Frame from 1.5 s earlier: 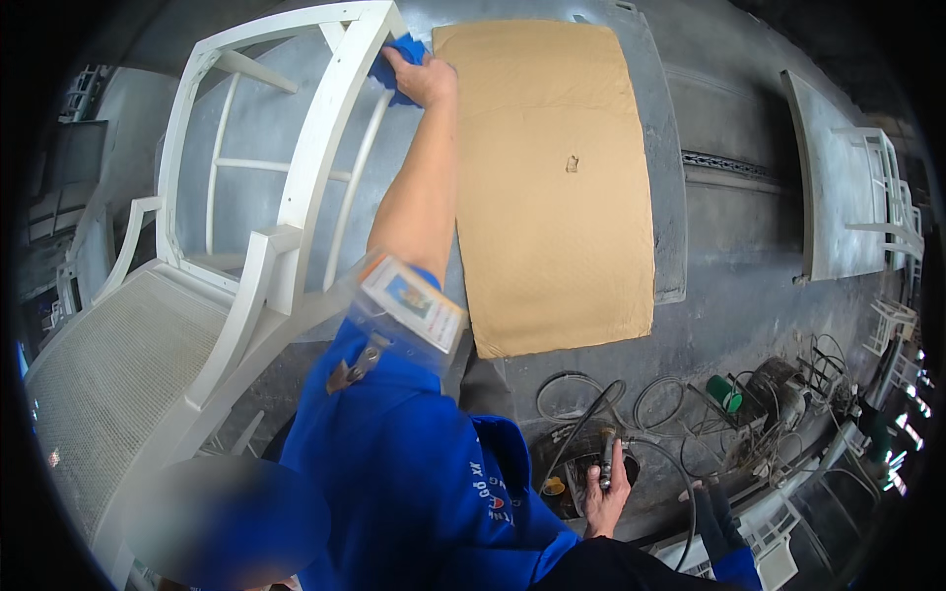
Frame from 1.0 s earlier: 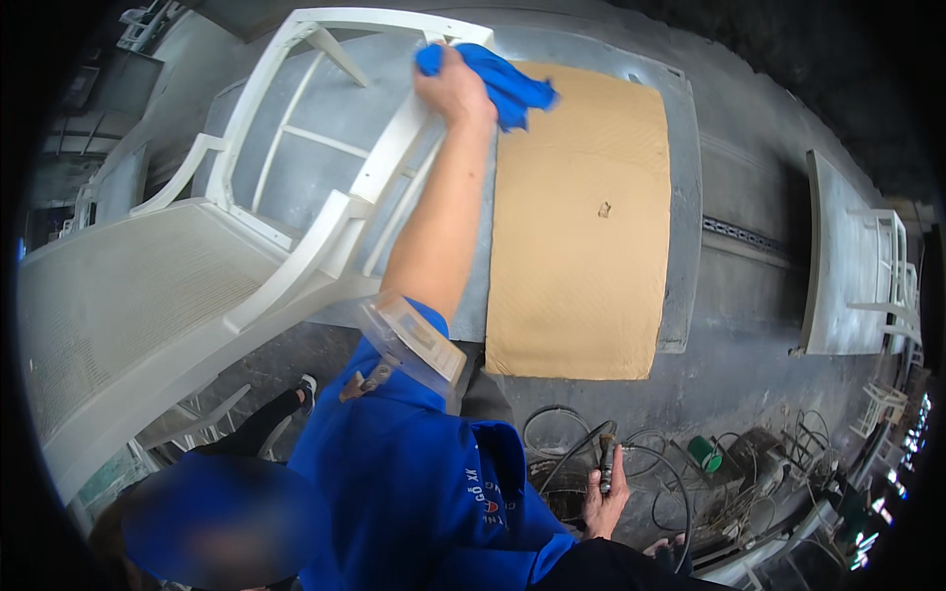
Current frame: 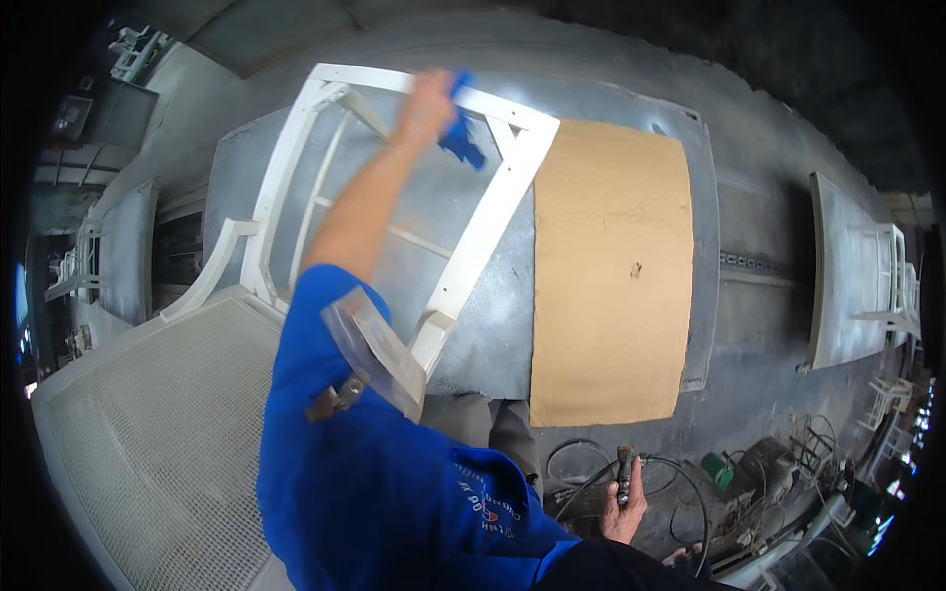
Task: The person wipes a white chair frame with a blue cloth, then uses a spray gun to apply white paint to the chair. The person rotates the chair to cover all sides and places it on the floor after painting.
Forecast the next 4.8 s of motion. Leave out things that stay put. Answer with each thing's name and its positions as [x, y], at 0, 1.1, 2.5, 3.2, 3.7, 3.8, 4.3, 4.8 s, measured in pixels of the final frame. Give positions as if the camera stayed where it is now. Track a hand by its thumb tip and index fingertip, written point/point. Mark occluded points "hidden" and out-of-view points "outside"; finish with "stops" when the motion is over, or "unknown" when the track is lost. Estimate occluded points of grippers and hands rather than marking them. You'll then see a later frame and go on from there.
blue cloth: [460, 126] [320, 126] [468, 142] [503, 87] [492, 114] [461, 144] [460, 108] [453, 86]
spray gun with hoses: [624, 473] [608, 465] [661, 525] [618, 538] [596, 549] [589, 549] [580, 541] [588, 540]
left hand: [440, 99]/[451, 76] [290, 120]/[296, 102] [460, 167]/[491, 141] [515, 105]/[536, 89] [502, 134]/[514, 131] [465, 182]/[486, 179] [499, 122]/[527, 125] [489, 131]/[478, 68]
right hand: [612, 481]/[636, 461] [599, 470]/[622, 447] [653, 535]/[674, 515] [607, 545]/[628, 529] [585, 556]/[606, 542] [580, 555]/[596, 541] [570, 549]/[585, 534] [576, 550]/[592, 533]

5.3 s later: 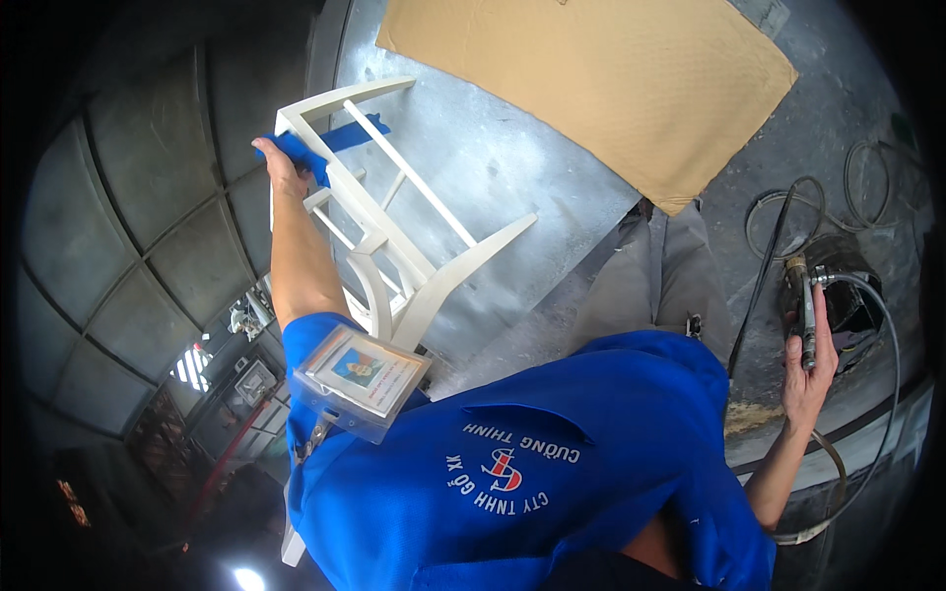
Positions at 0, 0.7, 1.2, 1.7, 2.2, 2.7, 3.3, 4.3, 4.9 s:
white cane-back armchair: [377, 259] [377, 259] [377, 259] [377, 259] [377, 259] [377, 259] [377, 259] [377, 259] [358, 386]
blue cloth: [310, 151] [361, 155] [458, 40] [773, 115] hidden [868, 482] [864, 466] hidden hidden
spray gun with hoses: [804, 307] [877, 313] hidden [863, 406] [801, 387] [806, 413] [874, 398] hidden hidden
left hand: [264, 138]/[287, 142] [338, 157]/[332, 154] [393, 54]/[355, 35] [871, 227]/[880, 121] unknown
right hand: [792, 336]/[816, 291] [867, 356]/[886, 290] unknown

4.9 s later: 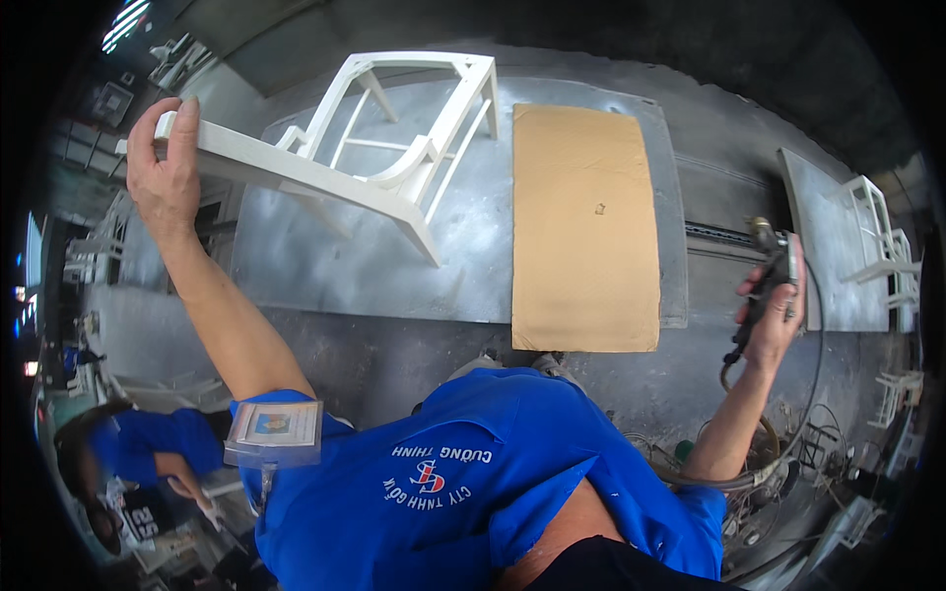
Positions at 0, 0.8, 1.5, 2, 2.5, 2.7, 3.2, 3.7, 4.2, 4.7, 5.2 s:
white cane-back armchair: [362, 177] [240, 132] [245, 110] [241, 88] [306, 17] [318, 15] [296, 16] [247, 50] [273, 22] [280, 15] [307, 94]
spray gun with hoses: [774, 269] [436, 115] [431, 104] [369, 86] [372, 111] [373, 117] [424, 12] [419, 3] [378, 113] [405, 53] [432, 99]
left hand: [188, 99]/[174, 96] [161, 120]/[159, 103] [153, 136]/[154, 103] [154, 144]/[145, 104] [135, 154]/[130, 120] [139, 155]/[132, 121] [149, 157]/[139, 119] [172, 144]/[147, 117] [150, 154]/[137, 119] [135, 162]/[133, 119] [136, 158]/[126, 126]
right hand: [791, 288]/[791, 238] [421, 127]/[429, 92] [410, 114]/[424, 80] [357, 97]/[364, 67] [360, 121]/[357, 101] [362, 125]/[358, 109] [406, 21]/outside [404, 12]/outside [370, 121]/[364, 107] [390, 63]/[396, 43] [427, 111]/[421, 89]

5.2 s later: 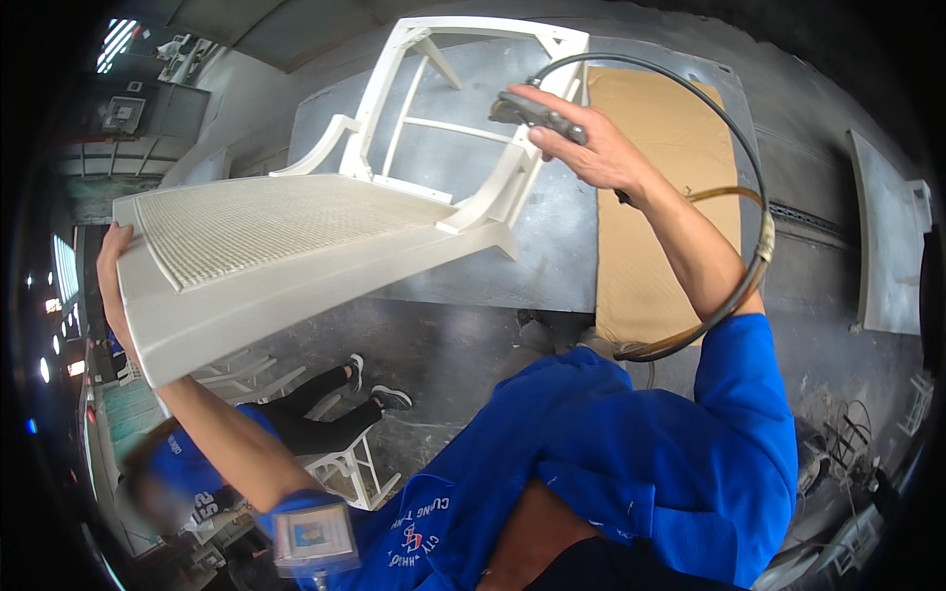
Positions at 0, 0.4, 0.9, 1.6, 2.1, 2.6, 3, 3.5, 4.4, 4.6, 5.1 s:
white cane-back armchair: [392, 192] [493, 213] [597, 90] [493, 128] [493, 104] [506, 88] [522, 97] [522, 106] [495, 133] [414, 168] [363, 183]
spray gun with hoses: [532, 114] [795, 228] [907, 271] [707, 386] [458, 214] [399, 164] [452, 222] [603, 444] [666, 416] [659, 377] [629, 318]
left hand: [147, 281]/[117, 227] [140, 297]/[121, 269] unknown
right hand: [530, 133]/[514, 96] [789, 232]/[797, 199] [908, 272]/[918, 250] [700, 388]/[742, 370] [445, 233]/[461, 186] [380, 174]/[397, 133] [436, 241]/[461, 197] [587, 438]/[628, 429] [649, 418]/[684, 392] [635, 394]/[675, 355] [570, 278]/[613, 216]

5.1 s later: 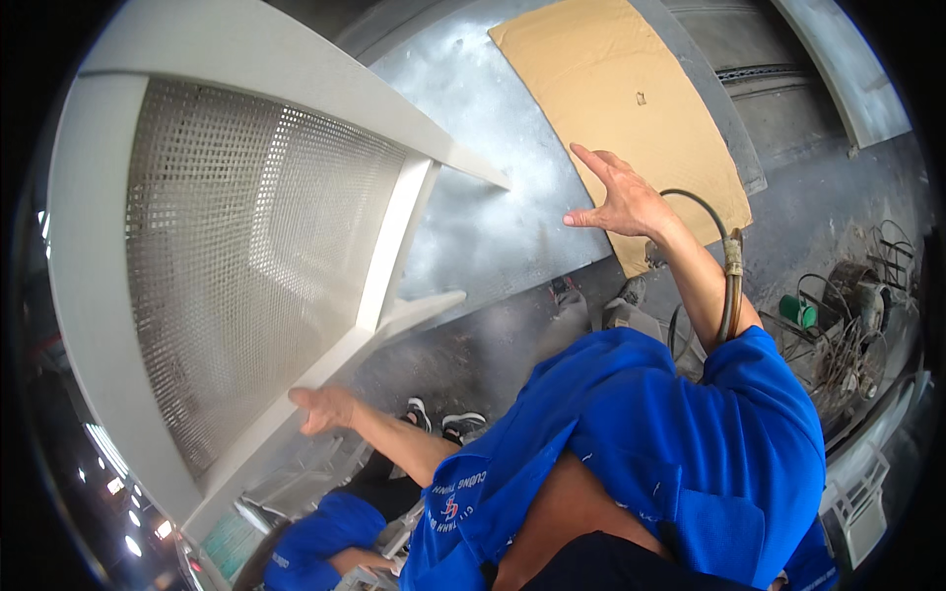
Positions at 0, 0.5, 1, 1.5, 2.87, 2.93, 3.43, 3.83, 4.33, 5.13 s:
white cane-back armchair: [333, 236] [282, 257] [278, 240] [556, 252] [658, 139] [659, 135] [637, 105] [635, 110] [638, 126] [638, 126]
spray gun with hoses: [646, 239] [594, 206] [706, 241] [838, 307] [845, 188] [847, 183] [831, 139] [815, 106] [863, 197] [804, 285]
left hand: [281, 388]/[290, 403] [141, 399]/[152, 406] [73, 361]/[81, 355] unknown
right hand: [570, 227]/[580, 147] [493, 257]/[488, 192] [503, 262]/[495, 230] [774, 344]/[763, 296] [839, 237]/[829, 183] [844, 237]/[833, 183] [831, 150]/[816, 140] [818, 129]/[802, 119] [854, 110]/[848, 99] [805, 292]/[808, 279]

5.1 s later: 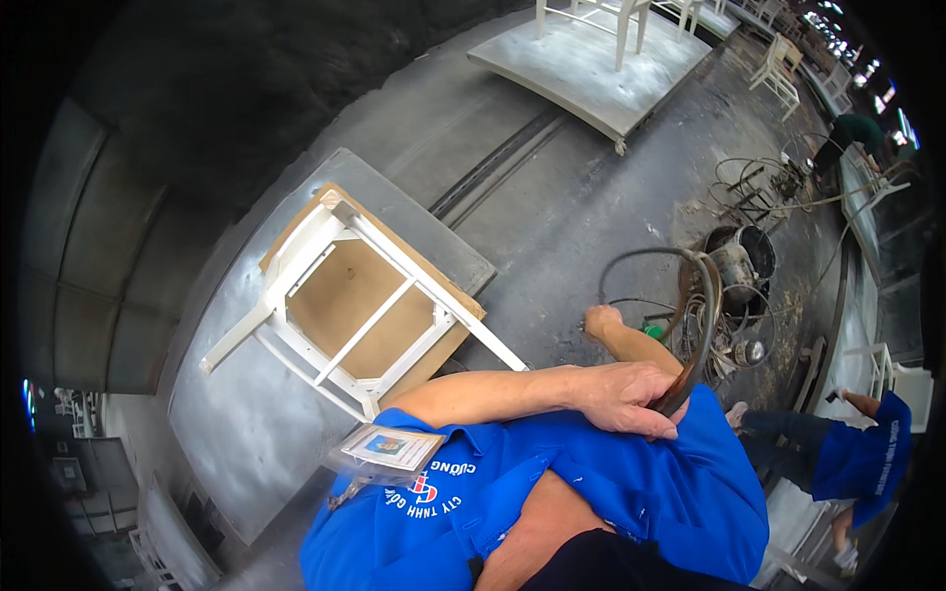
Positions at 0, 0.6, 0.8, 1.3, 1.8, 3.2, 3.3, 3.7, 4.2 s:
spray gun with hoses: [590, 324] [666, 97] [700, 66] [707, 41] [618, 256] [315, 320] [301, 335] [288, 342] [287, 274]
left hand: [673, 442]/[664, 428] [538, 375]/[544, 357] [435, 373]/[432, 366] [400, 384]/[397, 380] [187, 383]/[179, 377] [217, 349]/[211, 338] [218, 349]/[212, 339] [217, 350]/[213, 340] [221, 358]/[212, 344]
right hand: [593, 330]/[594, 315] [675, 93]/[662, 59] [710, 54]/[690, 23] [716, 36]/[701, 6] [629, 257]/[624, 214] [297, 339]/[304, 297] [286, 353]/[289, 312] [272, 360]/[279, 319] [272, 289]/[281, 255]

